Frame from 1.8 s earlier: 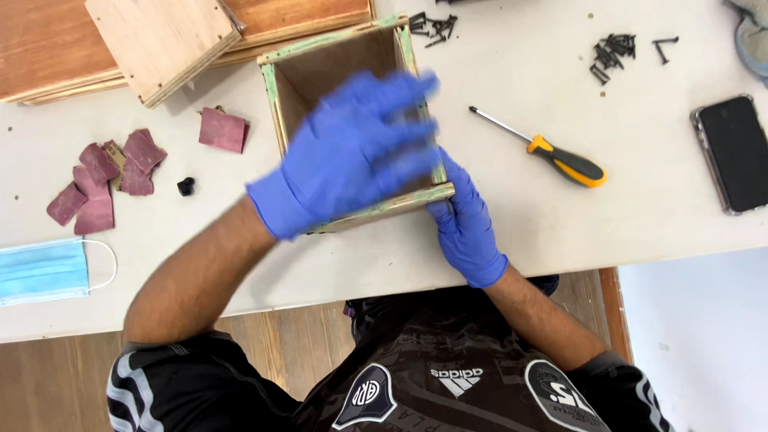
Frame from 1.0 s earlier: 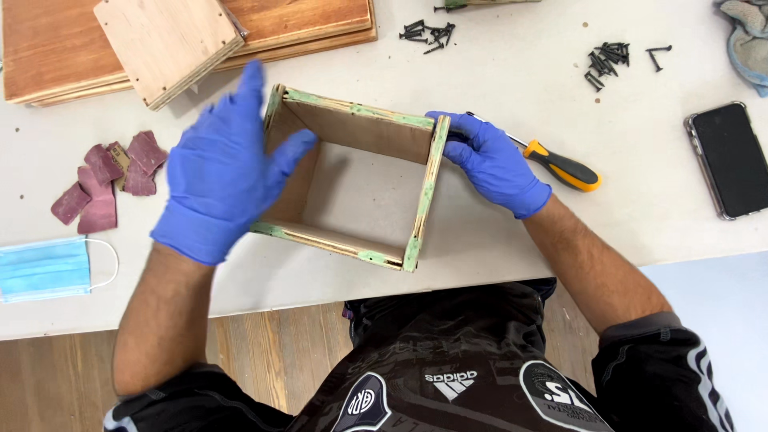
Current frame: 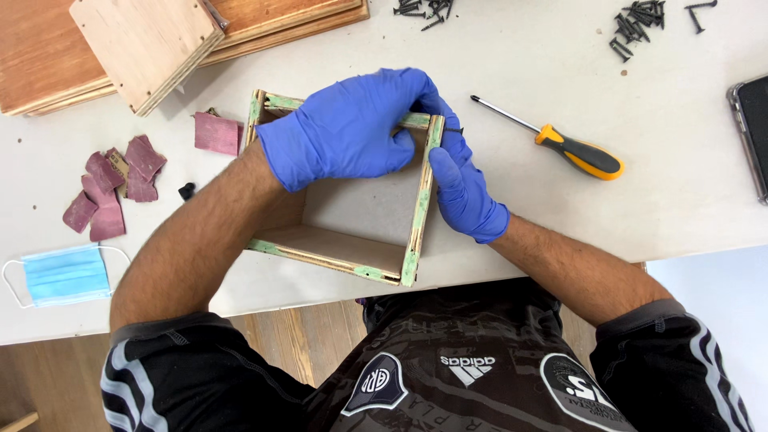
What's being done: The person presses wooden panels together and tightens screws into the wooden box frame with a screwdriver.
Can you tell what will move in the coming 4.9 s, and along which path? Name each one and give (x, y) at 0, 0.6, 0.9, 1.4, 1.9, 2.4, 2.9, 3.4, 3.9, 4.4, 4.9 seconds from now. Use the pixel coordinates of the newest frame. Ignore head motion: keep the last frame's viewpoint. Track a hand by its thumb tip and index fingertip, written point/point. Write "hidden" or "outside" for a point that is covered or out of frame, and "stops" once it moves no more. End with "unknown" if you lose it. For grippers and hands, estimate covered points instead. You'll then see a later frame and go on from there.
yellow and gray screwdriver: (554, 139) (554, 139) (554, 139) (555, 140) (598, 161) (583, 159) (589, 152) (587, 144) (589, 133) (587, 147) (592, 138)
left hand: (396, 136)/(432, 115) (453, 157)/(438, 113) (451, 161)/(422, 114) (451, 163)/(428, 117) (448, 164)/(451, 118) (450, 162)/(447, 122) stops
right hand: (436, 150)/(427, 96) (457, 137)/(438, 133) (479, 123)/(427, 97) (556, 163)/(577, 133) (663, 159)/(674, 163) (649, 152)/(656, 159) (659, 198)/(707, 149) (668, 143)/(679, 128) (685, 141)/(675, 113) (689, 145)/(661, 145) (667, 163)/(687, 120)

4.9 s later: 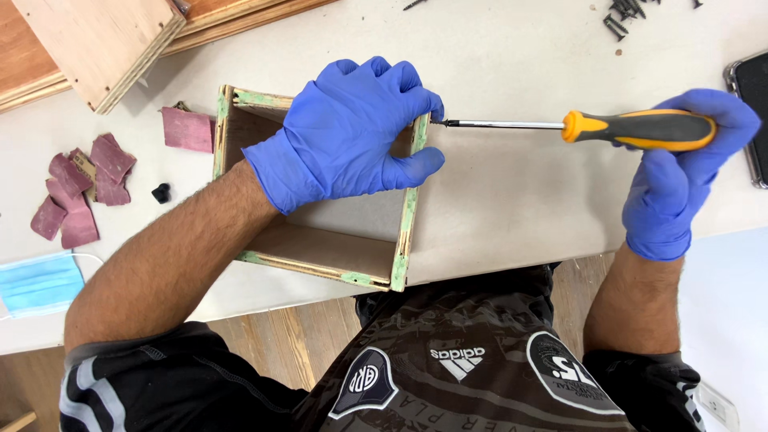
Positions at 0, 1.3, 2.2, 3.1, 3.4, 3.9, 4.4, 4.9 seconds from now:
right hand: (662, 153)/(683, 105) (658, 158)/(672, 112) (671, 138)/(670, 127) (631, 151)/(685, 114) (654, 159)/(692, 106) (672, 138)/(679, 118) (647, 155)/(661, 122) (633, 160)/(680, 114)

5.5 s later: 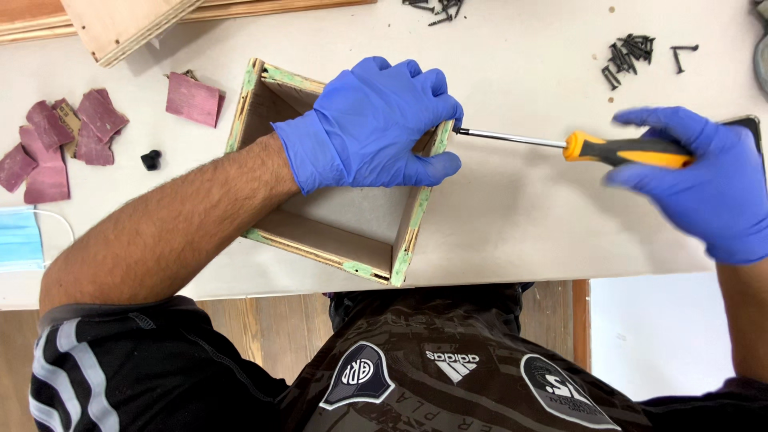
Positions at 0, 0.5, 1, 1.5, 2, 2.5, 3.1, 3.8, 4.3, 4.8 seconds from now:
yellow and gray screwdriver: (583, 146) (582, 152) (573, 152) (570, 162) (570, 159) (567, 156) (564, 156) (566, 164) (562, 157) (559, 157)
left hand: (453, 162)/(445, 120) (324, 107)/(332, 86) (327, 105)/(332, 80) (329, 103)/(337, 79) (326, 104)/(331, 78) (327, 107)/(326, 83) (320, 92)/(317, 76) stops
right hand: (623, 161)/(617, 143) (578, 147)/(593, 124) (576, 168)/(565, 178) (572, 153)/(551, 178) (574, 154)/(572, 129) (570, 152)/(578, 129) (559, 157)/(571, 131) (566, 169)/(552, 175) (563, 151)/(573, 117) (545, 151)/(554, 124)

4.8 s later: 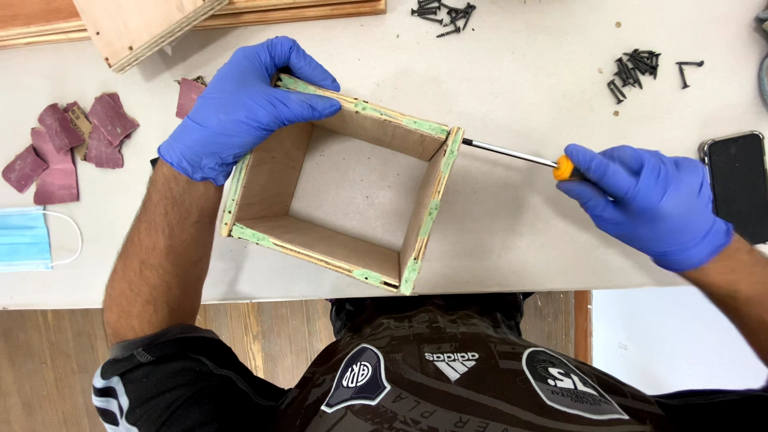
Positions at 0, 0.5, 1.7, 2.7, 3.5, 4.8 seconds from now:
yellow and gray screwdriver: (570, 170) (573, 167) (574, 166) (604, 161) (572, 149) (572, 149)
left hand: (336, 104)/(329, 89) (336, 101)/(329, 86) (338, 103)/(329, 87) (270, 37)/(318, 42) (288, 118)/(260, 124) (370, 6)/(324, 33)
right hand: (556, 164)/(566, 139) (583, 153)/(572, 153) (573, 167)/(583, 139) (592, 179)/(600, 165) (525, 166)/(537, 138) (455, 143)/(463, 172)

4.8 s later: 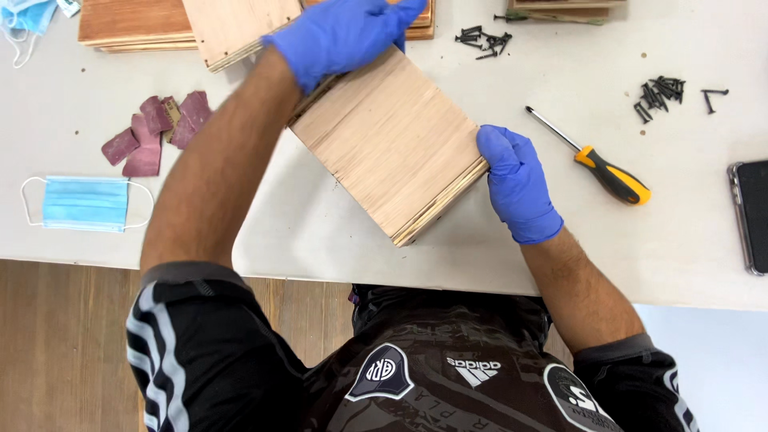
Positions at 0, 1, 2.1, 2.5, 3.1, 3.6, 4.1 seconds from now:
black screw: hidden hidden hidden hidden (557, 110) (556, 121) (554, 133)
left hand: (419, 15)/(378, 38) outside/(387, 48) (503, 189)/(465, 154) (501, 193)/(462, 157) (555, 122)/(559, 79) (561, 91)/(558, 100) (547, 133)/(549, 119)
right hand: (480, 130)/(486, 159) (503, 129)/(499, 166) (482, 51)/(503, 49) (524, 43)/(524, 45) (544, 124)/(571, 117) (572, 119)/(583, 96) (558, 136)/(565, 128)

